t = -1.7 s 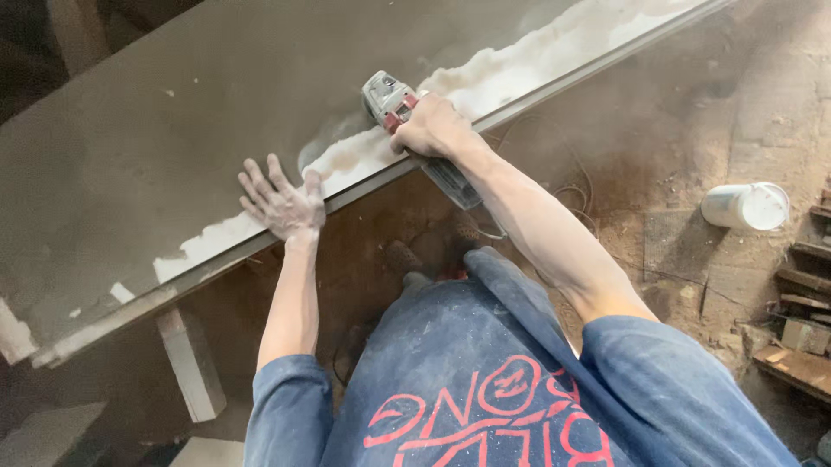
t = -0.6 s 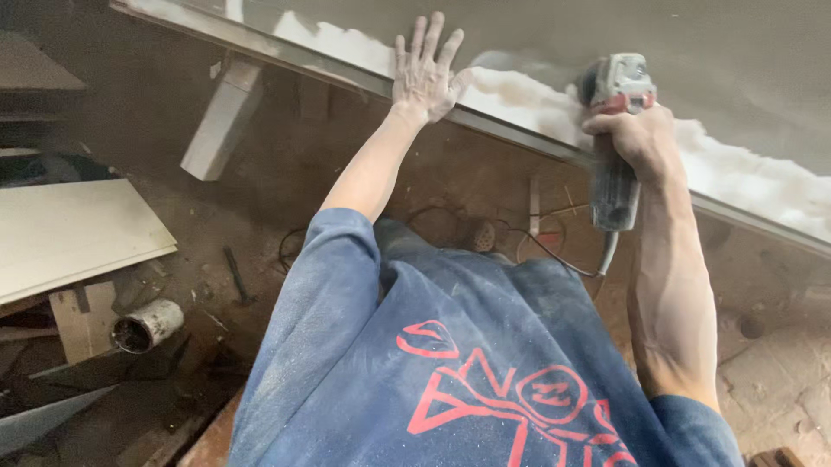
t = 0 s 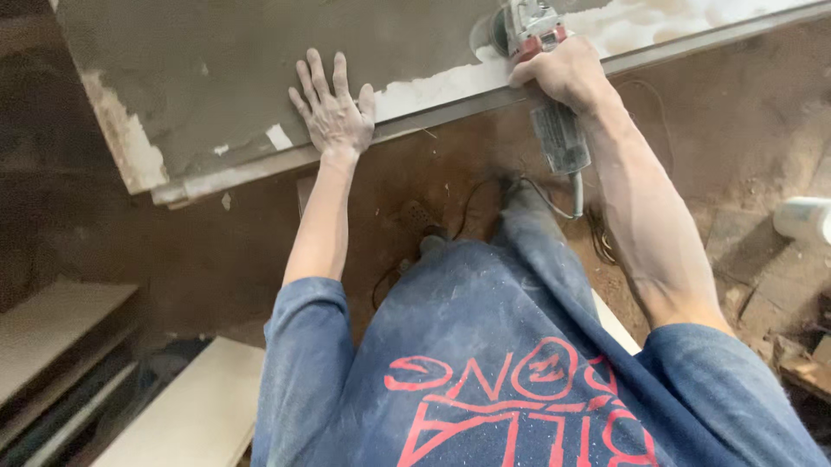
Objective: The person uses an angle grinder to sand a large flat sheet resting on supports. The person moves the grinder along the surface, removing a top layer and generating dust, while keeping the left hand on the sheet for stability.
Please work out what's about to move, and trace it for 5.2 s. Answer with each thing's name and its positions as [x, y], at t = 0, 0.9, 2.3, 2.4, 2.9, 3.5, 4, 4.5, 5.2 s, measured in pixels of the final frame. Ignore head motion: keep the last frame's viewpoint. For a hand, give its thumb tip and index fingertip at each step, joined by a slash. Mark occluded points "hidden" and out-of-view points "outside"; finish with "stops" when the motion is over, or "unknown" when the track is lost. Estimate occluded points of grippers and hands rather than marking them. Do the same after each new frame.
gray and red angle grinder: [545, 80] [605, 73] [423, 94] [402, 113] [371, 139] [422, 117] [365, 105] [365, 115] [344, 129]
left hand: [365, 91]/[335, 54] [372, 105]/[345, 70] [284, 94]/[265, 75] [261, 107]/[235, 84] [272, 112]/[241, 86] [273, 113]/[241, 86] [245, 129]/[204, 110] stops
right hand: [513, 79]/[532, 69] [573, 63]/[585, 53] [393, 108]/[398, 86] [378, 127]/[403, 107] [347, 149]/[364, 127] [398, 125]/[414, 99] [333, 129]/[344, 106] [346, 136]/[355, 115] [324, 145]/[331, 127]

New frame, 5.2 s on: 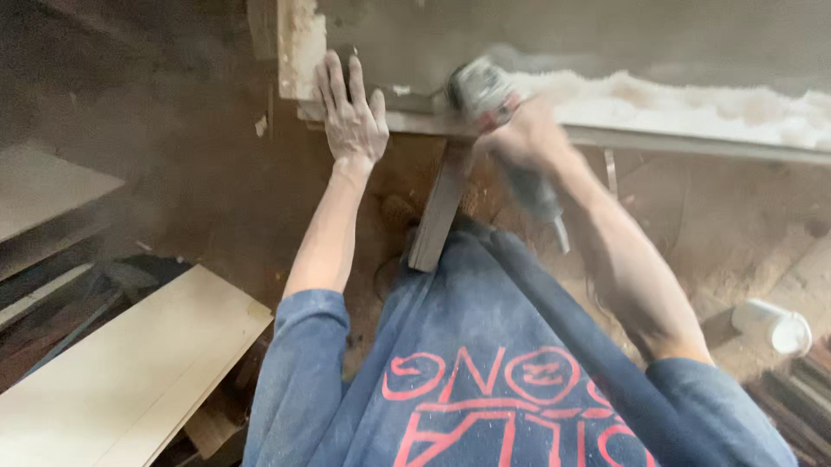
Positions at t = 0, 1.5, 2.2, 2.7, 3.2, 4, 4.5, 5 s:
gray and red angle grinder: [506, 135] [522, 96] [513, 131] [644, 136] [442, 113] [419, 113] [418, 89] [407, 133]
left hand: [377, 90]/[350, 55] [387, 94]/[352, 56] [376, 106]/[342, 66] [367, 101]/[331, 63] [311, 74]/[284, 52] [316, 96]/[312, 72] [323, 91]/[316, 63] [329, 102]/[323, 76]
right hand: [482, 143]/[489, 126] [479, 106]/[488, 85] [490, 123]/[505, 105] [619, 126]/[625, 114] [423, 113]/[433, 96] [383, 123]/[386, 104] [373, 104]/[386, 88] [384, 139]/[400, 115]

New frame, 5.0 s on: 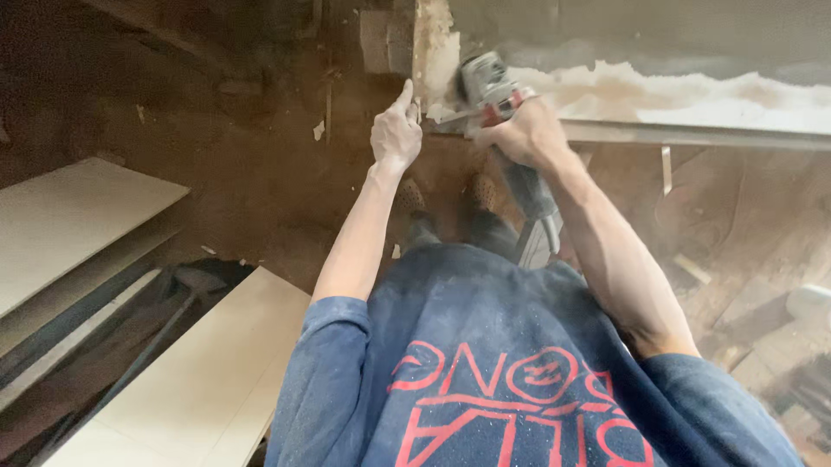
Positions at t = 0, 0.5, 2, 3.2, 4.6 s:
gray and red angle grinder: [509, 132] [529, 172] [517, 20] outside outside
left hand: [415, 102]/[409, 76] [410, 111]/[404, 87] [457, 102]/[399, 67] [457, 54]/[398, 44] [454, 55]/[408, 53]
right hand: [487, 139]/[500, 114] [499, 179]/[516, 148] [484, 21]/outside outside outside

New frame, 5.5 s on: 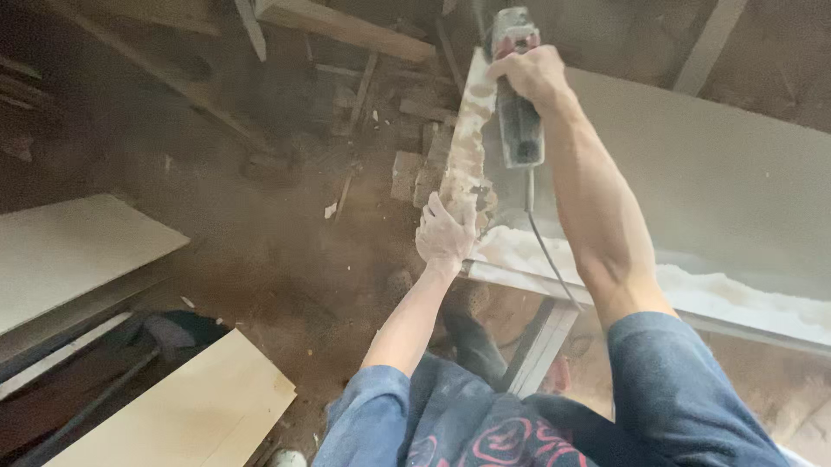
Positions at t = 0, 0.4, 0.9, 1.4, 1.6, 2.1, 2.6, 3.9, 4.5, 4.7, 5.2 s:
gray and red angle grinder: [518, 88] [525, 162] [537, 190] [542, 159] [530, 152] [524, 196] [514, 257] [527, 262] [542, 274] [517, 272] [534, 274]
left hand: [470, 204]/[431, 191] [464, 205]/[430, 193] [452, 202]/[430, 189] [465, 197]/[429, 185] [465, 199]/[431, 187] [456, 202]/[434, 188] [407, 196]/[411, 188] [467, 203]/[444, 187] [461, 212]/[438, 196] stops
right hand: [490, 64]/[495, 50] [509, 158]/[514, 141] [507, 191]/[517, 172] [499, 166]/[509, 147] [504, 146]/[516, 133] [499, 199]/[507, 183] [481, 267]/[487, 255] [498, 261]/[509, 247] [507, 276]/[517, 260] [495, 268]/[506, 253] [498, 278]/[506, 261]

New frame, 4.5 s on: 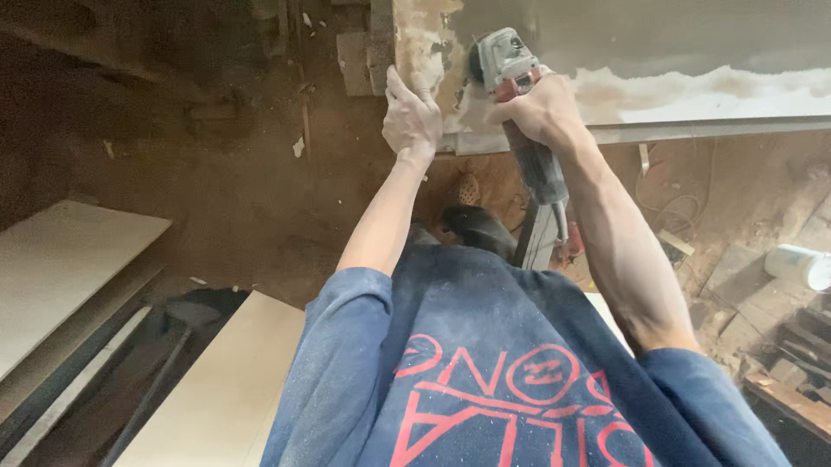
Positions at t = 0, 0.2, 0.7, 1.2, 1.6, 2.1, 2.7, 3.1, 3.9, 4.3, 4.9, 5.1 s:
gray and red angle grinder: [523, 114] [495, 121] [515, 118] [502, 63] [501, 72] [495, 72] [472, 99] [455, 10] outside [554, 134] [527, 154] [472, 121]
left hand: [418, 75]/[388, 67] [412, 76]/[388, 66] [413, 77]/[389, 68] [424, 78]/[391, 65] [417, 74]/[391, 61] [414, 76]/[394, 62] [331, 118]/[340, 103] [428, 43]/[397, 39] [424, 77]/[398, 86] [411, 77]/[377, 83] [405, 62]/[357, 62] [407, 64]/[354, 52]
right hand: [486, 129]/[493, 109] [470, 123]/[479, 104] [476, 134]/[482, 114] [472, 70]/[486, 51] [467, 83]/[477, 66] [458, 93]/[471, 74] [444, 109]/[446, 86] [424, 21]/outside outside [496, 116]/[505, 94] [482, 135]/[485, 118] [453, 117]/[476, 91]

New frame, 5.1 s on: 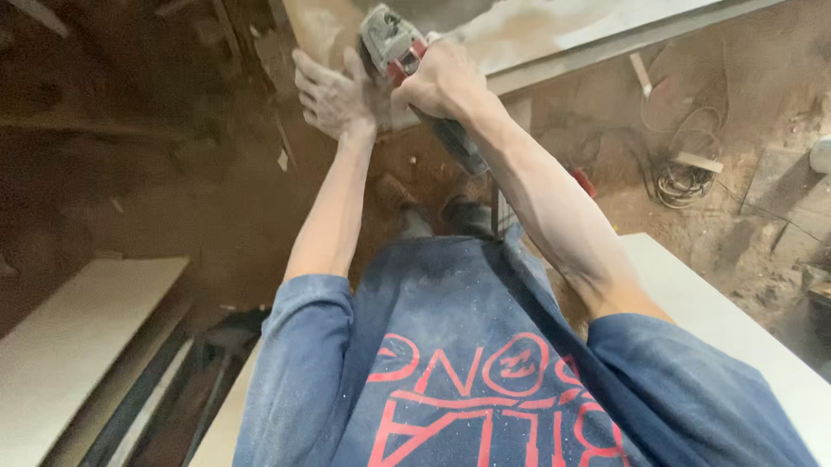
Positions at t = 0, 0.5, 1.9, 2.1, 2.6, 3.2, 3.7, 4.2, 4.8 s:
gray and red angle grinder: [423, 91] [585, 34] [392, 22] [392, 19] [374, 27] outside outside outside outside
left hand: [347, 50]/[292, 52] [315, 50]/[254, 58] [288, 45]/[250, 38] [292, 49]/[255, 39] [307, 40]/[256, 40] [319, 39]/[262, 45] [317, 43]/[262, 50] [317, 34]/[261, 41] [302, 74]/[248, 78]
right hand: [400, 92]/[419, 58] [545, 30]/[559, 17] [366, 44]/[380, 12] [365, 37]/[380, 3] [356, 35]/[364, 5] outside outside outside outside

